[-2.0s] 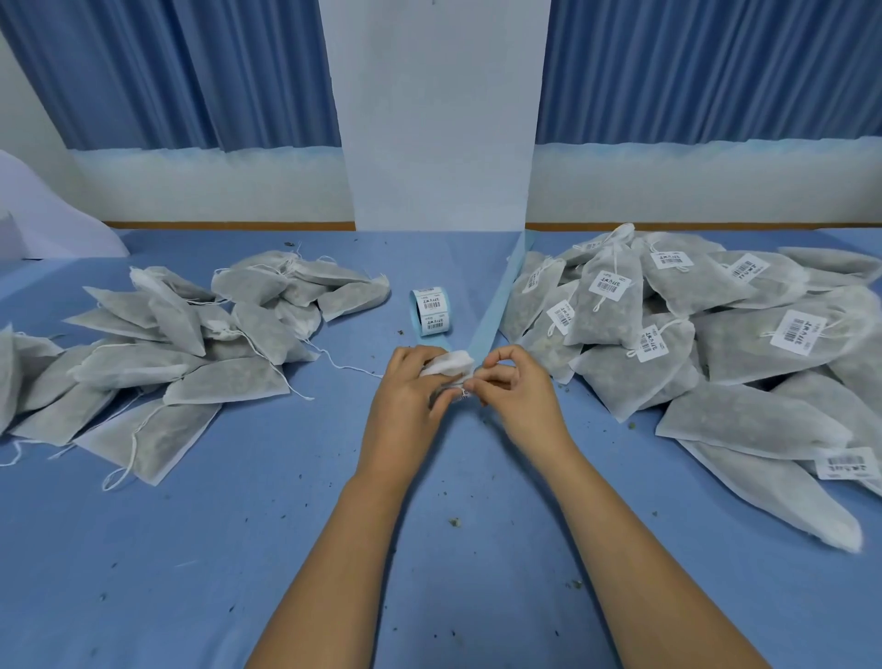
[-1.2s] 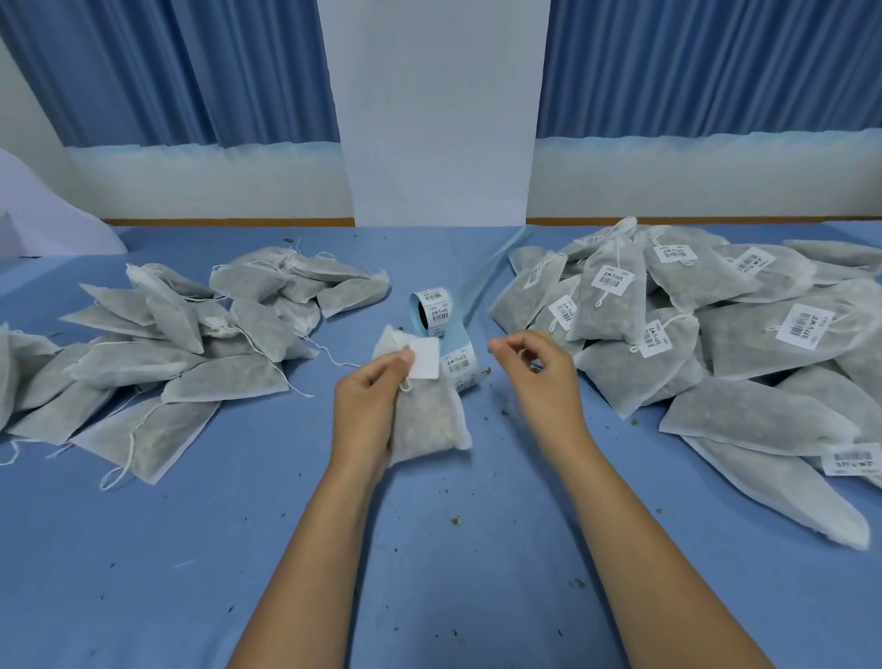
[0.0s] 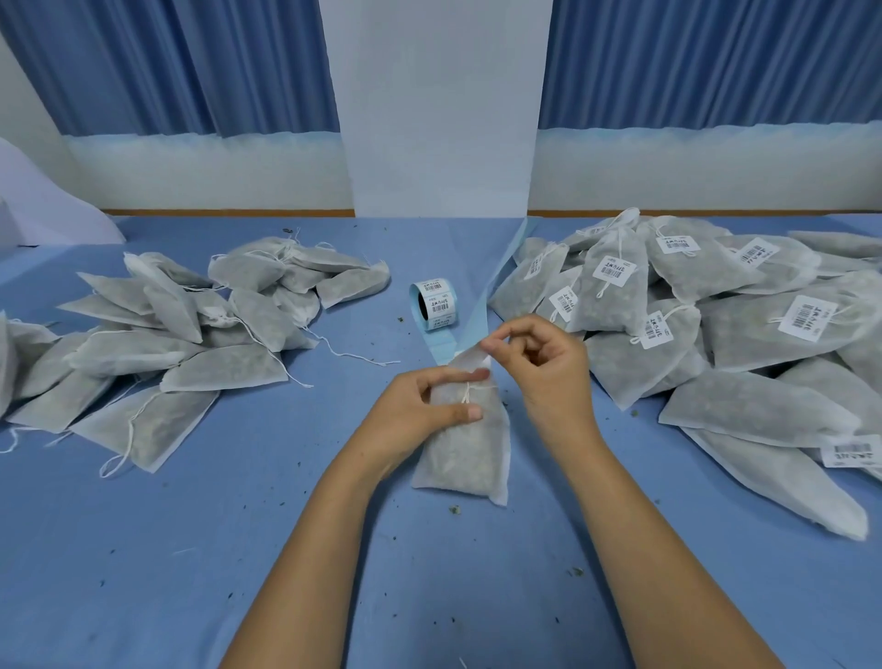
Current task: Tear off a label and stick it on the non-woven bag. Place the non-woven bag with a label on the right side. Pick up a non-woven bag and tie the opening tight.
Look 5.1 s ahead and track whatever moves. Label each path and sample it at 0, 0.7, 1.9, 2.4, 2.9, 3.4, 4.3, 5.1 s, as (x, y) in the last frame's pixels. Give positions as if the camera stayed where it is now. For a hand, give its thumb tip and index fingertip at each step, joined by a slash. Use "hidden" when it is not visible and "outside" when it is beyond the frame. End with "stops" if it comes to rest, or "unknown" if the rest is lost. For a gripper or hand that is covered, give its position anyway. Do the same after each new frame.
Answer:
white non-woven drawstring bag: (466, 441) (462, 456) (645, 369) (772, 265) stops
white non-woven drawstring bag: (226, 368) (226, 368) (226, 368) (226, 368) (226, 368) (204, 369) (371, 357) (401, 389)
white barcode label: (471, 359) (461, 399) (657, 347) (793, 270) stops
left hand: (488, 413)/(488, 376) (479, 414)/(490, 383) (663, 382)/(641, 354) (616, 359)/(636, 361) (327, 380)/(327, 349) (252, 378)/(263, 366) (308, 333)/(296, 324) (440, 376)/(433, 370)
right hand: (480, 341)/(490, 343) (471, 405)/(471, 392) (684, 405)/(670, 406) (600, 378)/(584, 374) (417, 407)/(400, 415) (417, 400)/(405, 409) (428, 378)/(412, 394) (462, 372)/(458, 379)

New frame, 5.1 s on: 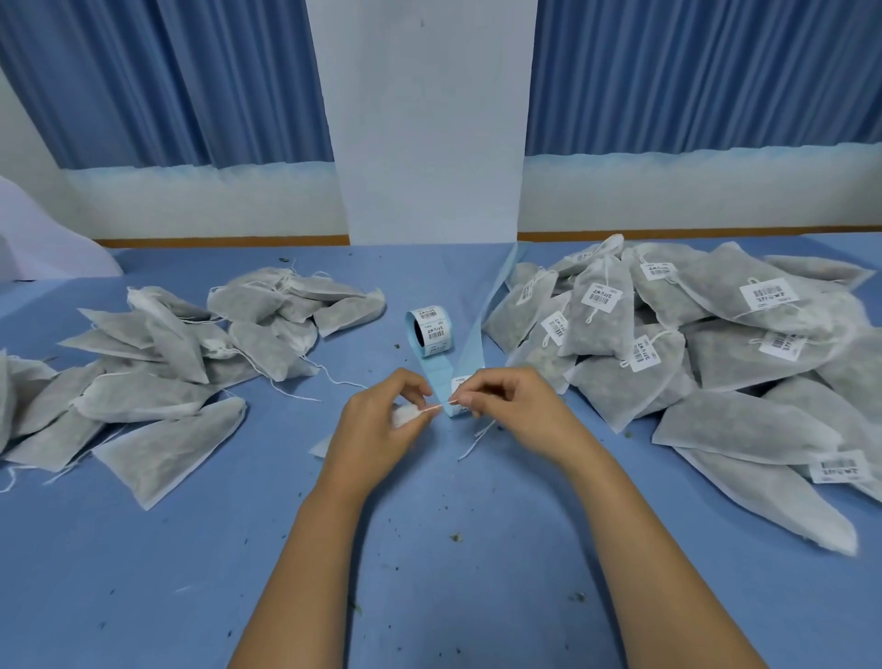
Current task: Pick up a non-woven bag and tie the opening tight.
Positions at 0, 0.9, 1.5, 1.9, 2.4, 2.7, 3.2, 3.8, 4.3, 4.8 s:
white non-woven drawstring bag: (400, 418) (316, 452) (395, 450) (405, 452) (411, 455) (410, 453) (415, 464) (418, 467) (406, 467) (519, 545)
left hand: (437, 403)/(430, 398) (430, 403)/(442, 397) (423, 381)/(427, 385) (426, 385)/(435, 390) (433, 384)/(442, 384) (423, 381)/(432, 384) (436, 385)/(442, 404) (435, 384)/(447, 381) (428, 388)/(429, 384) (482, 485)/(505, 463)
right hand: (459, 399)/(455, 406) (445, 405)/(441, 412) (437, 406)/(432, 411) (428, 390)/(435, 386) (459, 378)/(452, 375) (431, 397)/(428, 401) (435, 395)/(438, 398) (449, 380)/(442, 384) (502, 355)/(496, 355) (541, 337)/(537, 338)

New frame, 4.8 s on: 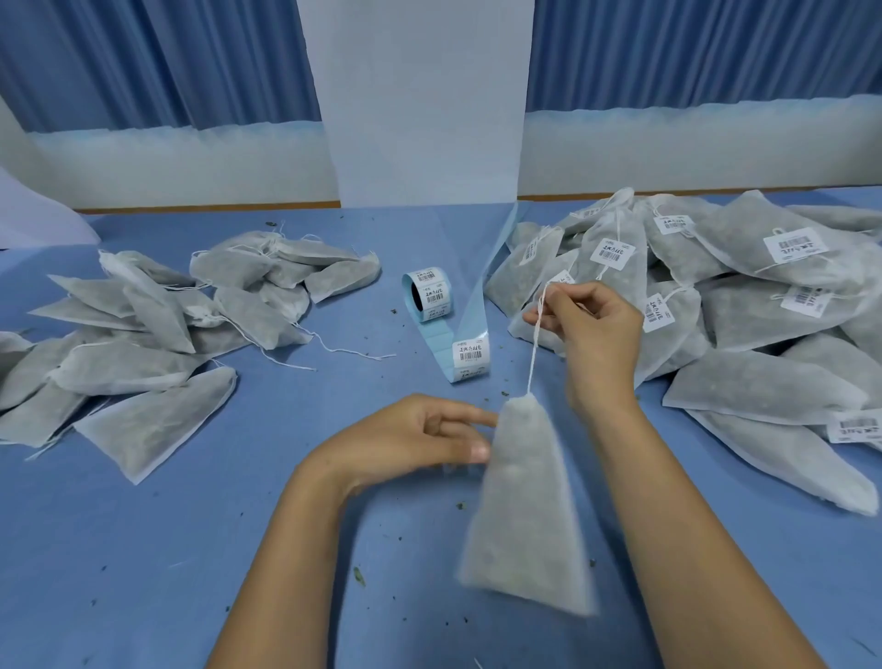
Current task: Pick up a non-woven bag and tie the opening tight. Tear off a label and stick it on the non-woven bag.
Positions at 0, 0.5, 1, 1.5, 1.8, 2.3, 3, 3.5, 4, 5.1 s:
white non-woven drawstring bag: (528, 513) (549, 490) (417, 354) (391, 343) (373, 324) (436, 342) (429, 343) (432, 381) (430, 383) (459, 410)
white barcode label: (471, 355) (471, 355) (471, 355) (471, 355) (471, 355) (457, 373) (453, 379) (448, 366) (443, 366) (447, 383)
left hand: (488, 453)/(512, 429) (529, 425)/(526, 417) (380, 333)/(384, 336) (402, 348)/(414, 327) (372, 350)/(394, 323) (453, 367)/(452, 353) (442, 365)/(444, 367) (430, 356)/(442, 356) (428, 355)/(440, 355) (475, 411)/(474, 343)
right hand: (550, 296)/(546, 297) (539, 288)/(541, 289) (444, 371)/(445, 370) (455, 347)/(456, 328) (470, 367)/(468, 360) (456, 365)/(451, 372) (455, 375)/(451, 380) (462, 338)/(459, 333) (488, 339)/(479, 347) (475, 369)/(463, 376)

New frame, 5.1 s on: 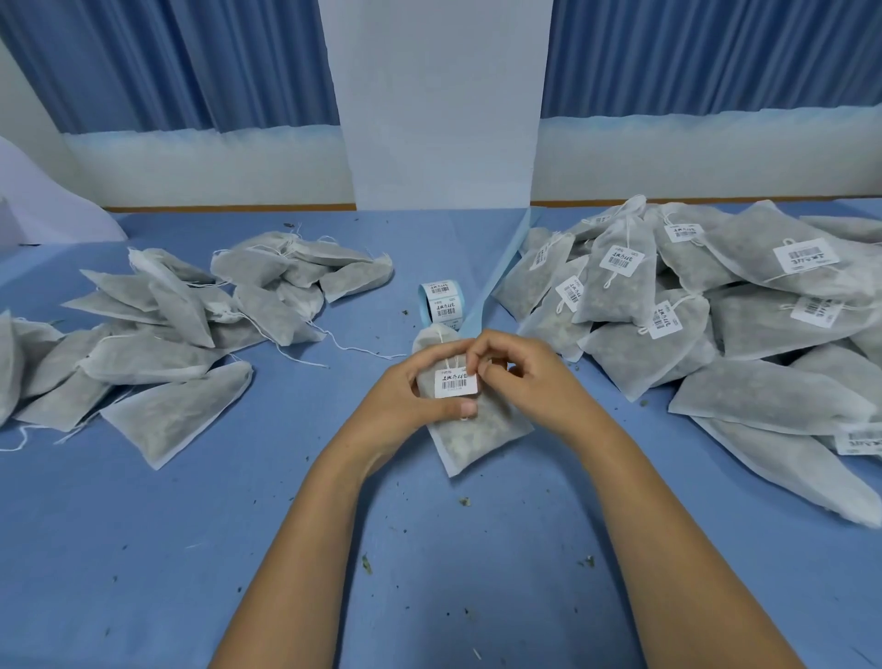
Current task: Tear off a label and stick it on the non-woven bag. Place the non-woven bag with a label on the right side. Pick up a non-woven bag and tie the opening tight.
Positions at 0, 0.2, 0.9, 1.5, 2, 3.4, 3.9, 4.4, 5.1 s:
white non-woven drawstring bag: (466, 410) (461, 402) (562, 366) (710, 218) stops
white non-woven drawstring bag: (273, 314) (273, 314) (273, 314) (273, 314) (273, 314) (403, 372) (363, 421) (346, 432) (357, 421)
white barcode label: (455, 382) (454, 383) (578, 361) (713, 205) stops
left hand: (481, 410)/(481, 344) (462, 379)/(468, 337) (586, 346)/(539, 307) (640, 298)/(638, 304) (384, 345)/(379, 330) (349, 362)/(365, 351) (485, 366)/(481, 364) (480, 382)/(483, 391) (476, 385)/(482, 382)
right hand: (482, 370)/(470, 376) (476, 375)/(472, 369) (586, 377)/(582, 380) (672, 310)/(666, 312) (426, 387)/(413, 407) (454, 388)/(457, 358) (478, 376)/(455, 377) (512, 336)/(508, 337) (485, 356)/(483, 359)

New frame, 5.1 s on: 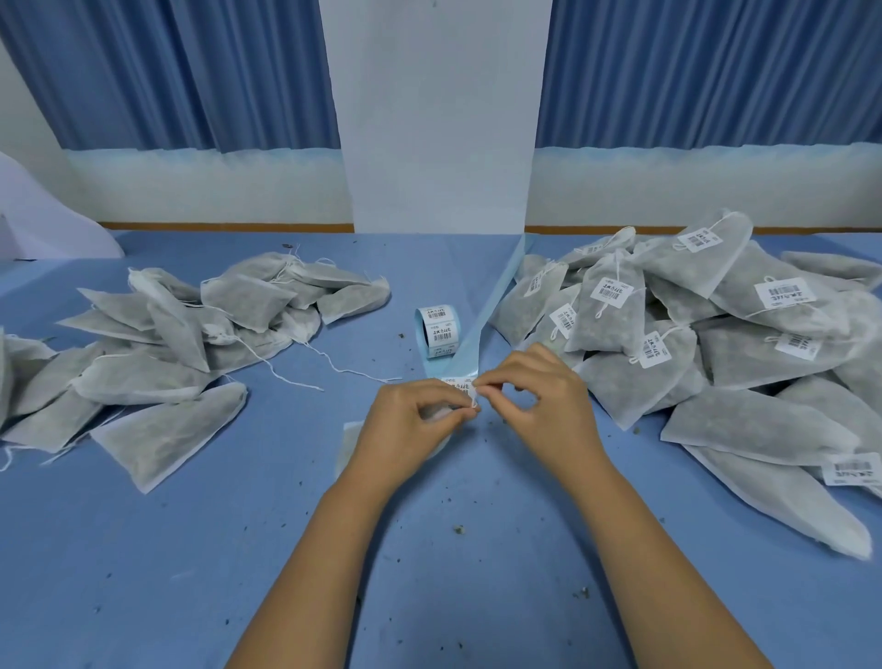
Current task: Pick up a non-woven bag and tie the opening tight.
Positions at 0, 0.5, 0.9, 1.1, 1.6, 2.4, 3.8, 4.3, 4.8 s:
white non-woven drawstring bag: (353, 446) (426, 423) (428, 428) (426, 451) (423, 452) (407, 477) (408, 357) (443, 370) (440, 371)
left hand: (471, 411)/(477, 408) (447, 378)/(450, 376) (459, 379)/(464, 386) (463, 387)/(473, 395) (461, 377)/(468, 386) (453, 421)/(457, 416) (398, 381)/(432, 373) (460, 401)/(459, 389) (461, 403)/(454, 394)
right hand: (481, 382)/(479, 385) (453, 406)/(451, 414) (461, 387)/(464, 390) (472, 388)/(469, 394) (465, 386)/(468, 394) (530, 353)/(527, 362) (468, 407)/(466, 398) (463, 398)/(457, 397) (461, 399)/(459, 400)

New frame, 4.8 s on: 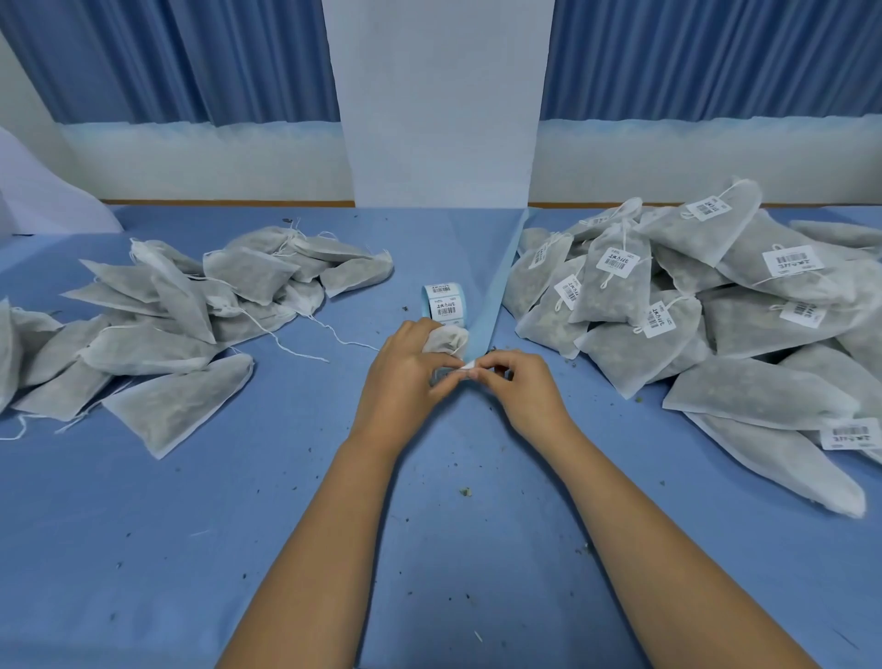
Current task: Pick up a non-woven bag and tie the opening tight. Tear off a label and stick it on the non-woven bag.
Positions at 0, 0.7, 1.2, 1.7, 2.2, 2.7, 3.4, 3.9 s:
white non-woven drawstring bag: (445, 341) (438, 339) (416, 334) (434, 398) (444, 394) (551, 428) (729, 430) (741, 415)
white barcode label: (467, 367) (467, 364) (438, 349) (469, 377) (511, 338) (570, 386) (733, 416) (749, 422)
left hand: (466, 372)/(459, 364) (465, 374)/(459, 364) (437, 348)/(444, 345) (460, 358)/(465, 355) (455, 368)/(472, 345) (569, 401)/(592, 342) (694, 382)/(674, 293) (727, 402)/(707, 326)
right hand: (466, 368)/(464, 370) (463, 373)/(463, 375) (466, 375)/(467, 376) (476, 351)/(474, 350) (539, 329)/(535, 340) (574, 372)/(590, 377) (731, 405)/(749, 407) (719, 410)/(772, 395)

